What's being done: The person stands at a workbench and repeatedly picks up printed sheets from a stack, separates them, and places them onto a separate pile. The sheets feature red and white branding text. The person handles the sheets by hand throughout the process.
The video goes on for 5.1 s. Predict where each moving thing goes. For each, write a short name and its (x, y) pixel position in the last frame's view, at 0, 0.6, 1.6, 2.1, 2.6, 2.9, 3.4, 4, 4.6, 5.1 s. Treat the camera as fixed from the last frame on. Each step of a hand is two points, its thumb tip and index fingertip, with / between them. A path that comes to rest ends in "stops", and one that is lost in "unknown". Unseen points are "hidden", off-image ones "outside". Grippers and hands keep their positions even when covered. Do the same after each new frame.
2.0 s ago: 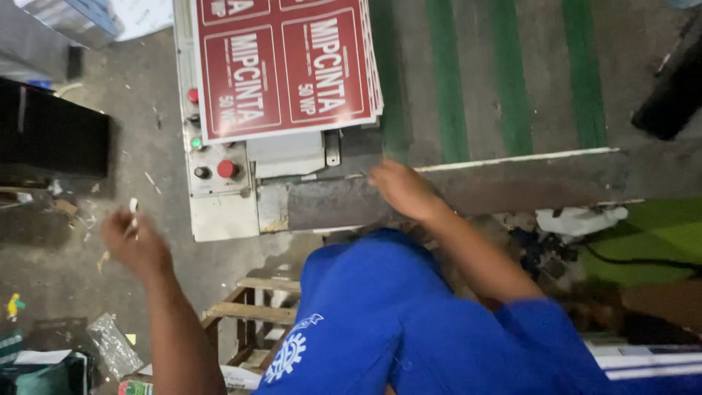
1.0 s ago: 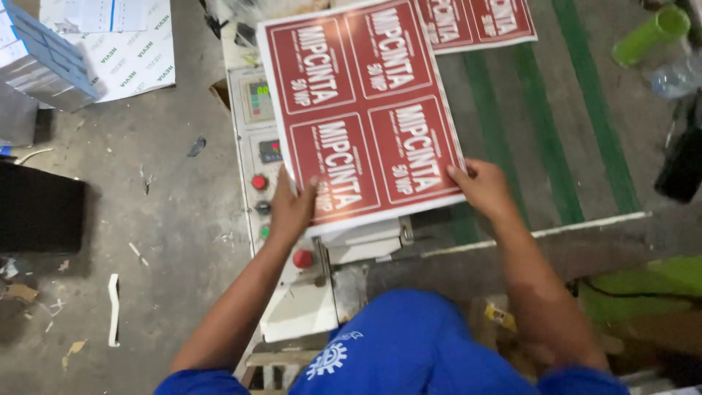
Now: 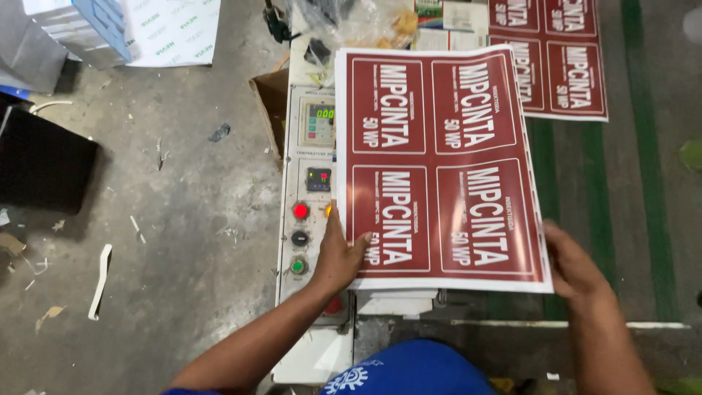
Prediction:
stack of red printed sheets: (433, 162) (427, 163) (435, 162) (428, 164) (433, 163) (432, 166) (428, 158) (419, 156) stops
left hand: (369, 237)/(332, 203) (373, 231)/(340, 197) (376, 231)/(348, 195) (380, 231)/(359, 198) (384, 233)/(356, 199) (382, 232)/(361, 201) (378, 229)/(358, 197) stops
right hand: (539, 225)/(516, 236) (434, 188)/(451, 146) (577, 199)/(543, 186) (537, 127)/(504, 134) (577, 43)/(518, 46) (521, 30)/(483, 39) (416, 113)/(444, 55) (471, 66)/(478, 53) (491, 56)/(477, 72) (540, 103)/(508, 84)

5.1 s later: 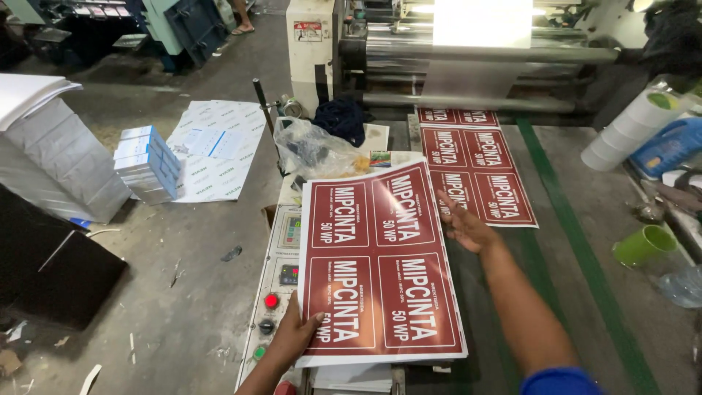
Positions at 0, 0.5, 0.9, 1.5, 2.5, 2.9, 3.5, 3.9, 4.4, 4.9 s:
stack of red printed sheets: (374, 252) (378, 249) (375, 251) (364, 267) (394, 244) (384, 256) (392, 254) (384, 255) (388, 246) (387, 242)
left hand: (321, 312)/(309, 284) (323, 309)/(312, 283) (325, 253)/(318, 255) (335, 256)/(314, 269) (303, 258)/(306, 245) (312, 283)/(300, 241) (310, 267)/(295, 224) (310, 260)/(291, 225) (312, 267)/(294, 225) (307, 263)/(295, 226)
right hand: (457, 204)/(439, 194) (434, 215)/(417, 218) (423, 226)/(422, 217) (382, 241)/(402, 230) (494, 242)/(497, 225) (466, 264)/(473, 231) (481, 243)/(481, 217) (458, 254)/(472, 217) (460, 246)/(466, 222) (457, 252)/(471, 212)

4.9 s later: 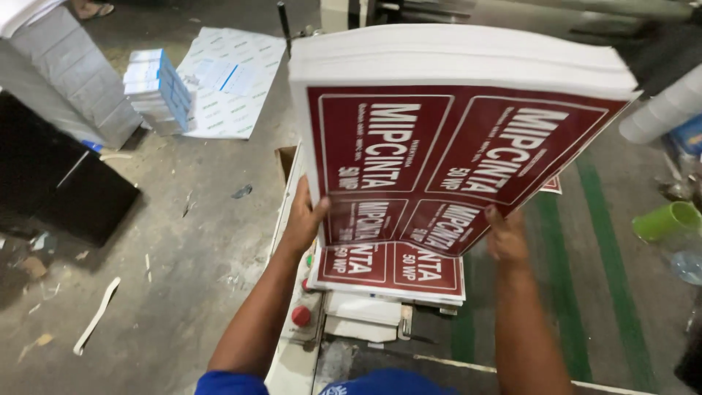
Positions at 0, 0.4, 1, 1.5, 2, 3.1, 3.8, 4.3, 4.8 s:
stack of red printed sheets: (415, 192) (414, 190) (416, 178) (393, 198) (394, 202) (385, 228) stops
red printed label sheet: hidden hidden hidden hidden hidden (384, 224) (399, 265) (460, 287) (519, 296)
small black control knob: (265, 315) (265, 315) (265, 315) (265, 315) (265, 315) (265, 315) (265, 315) (265, 315) (241, 329)
left hand: (335, 203)/(323, 168) (330, 198)/(323, 175) (329, 185)/(324, 173) (339, 202)/(337, 221) (345, 197)/(333, 219) (380, 299)/(385, 288) (399, 326)/(406, 318) (396, 373)/(396, 360) (257, 318)/(235, 322)
right hand: (484, 207)/(501, 171) (488, 204)/(486, 182) (496, 189)/(496, 193) (447, 210)/(450, 225) (443, 211)/(447, 223) (496, 236)/(498, 227) (482, 341)/(469, 328) (528, 364)/(530, 345) (577, 390)/(576, 379)

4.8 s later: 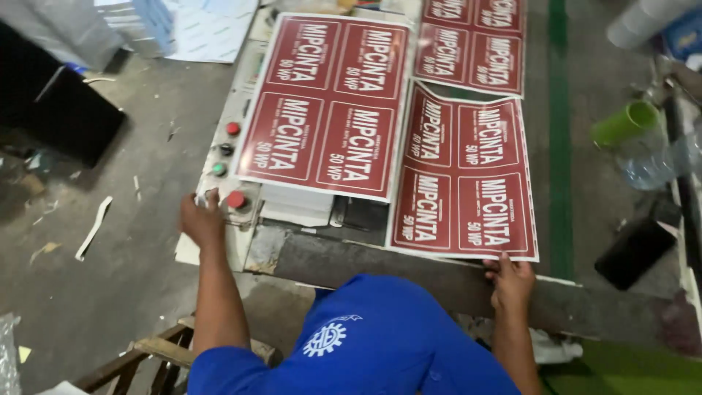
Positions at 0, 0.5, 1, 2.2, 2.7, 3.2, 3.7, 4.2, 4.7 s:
red printed label sheet: (463, 173) (461, 177) (462, 159) (488, 71) stops
left hand: (216, 191)/(196, 195) (214, 197)/(203, 192) (213, 196)/(199, 198) (211, 197)/(189, 200) (209, 193)/(193, 196) (208, 191)/(193, 194) (206, 194)/(190, 197) (208, 196)/(191, 199) (188, 186)/(165, 181)
right hand: (505, 252)/(507, 246) (494, 258)/(494, 255) (495, 237)/(492, 234) (431, 176)/(543, 135) (384, 215)/(410, 160) (379, 251)/(382, 212) (454, 101)/(601, 34) (426, 114)/(535, 51) (406, 222)/(442, 176)

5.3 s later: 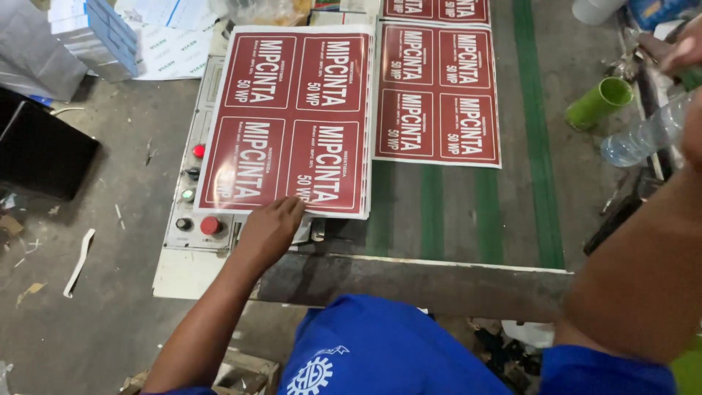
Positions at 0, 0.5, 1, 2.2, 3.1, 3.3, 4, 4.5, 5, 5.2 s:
red printed label sheet: (288, 116) (285, 139) (348, 201) (436, 194) (428, 186) (433, 182) (443, 141) (438, 104) stops
red printed label sheet: hidden hidden hidden hidden hidden hidden (297, 123) (301, 124) (363, 135) (403, 154)
left hand: (297, 216)/(298, 203) (308, 207)/(312, 192) (347, 240)/(347, 221) (156, 220)/(153, 224) (187, 229)/(175, 226) (180, 224)/(163, 227) (316, 222)/(316, 202) (305, 191)/(305, 185) (375, 238)/(371, 215) (351, 238)/(334, 201)

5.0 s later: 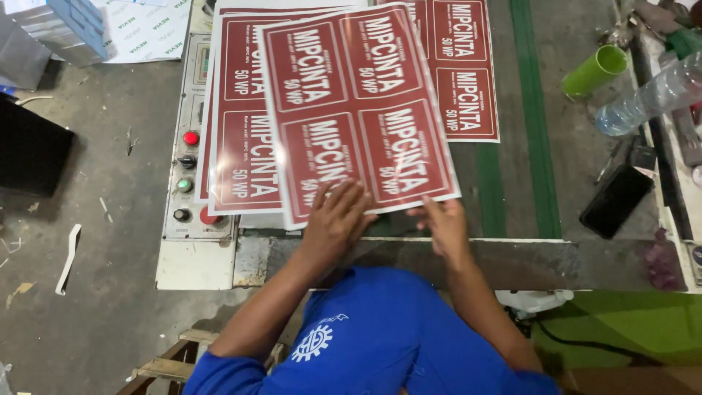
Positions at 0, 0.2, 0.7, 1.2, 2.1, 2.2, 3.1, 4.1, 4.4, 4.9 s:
red printed label sheet: (356, 110) (396, 130) (443, 164) (436, 173) (426, 57) stops
red printed label sheet: hidden (284, 113) (266, 110) (267, 108) (292, 125) (300, 124) (421, 163) (432, 170) (433, 169) (433, 149)
small black control knob: (181, 215) (181, 215) (181, 215) (181, 215) (181, 215) (181, 215) (165, 219) (170, 216) stops
left hand: (373, 217)/(367, 193) (348, 219)/(328, 182) (293, 213)/(291, 187) (288, 193)/(289, 179) (340, 204)/(343, 188) (357, 210)/(358, 192) (176, 212)/(162, 221) (178, 214)/(163, 215) (176, 214)/(158, 216) (308, 212)/(299, 183)
right hand: (424, 199)/(422, 188) (467, 213)/(467, 203) (497, 247)/(493, 245) (496, 255)/(492, 249) (419, 221)/(413, 213) (398, 216)/(391, 204) (492, 243)/(491, 236) (502, 254)/(499, 248) (501, 254)/(497, 248) (492, 232)/(490, 230)

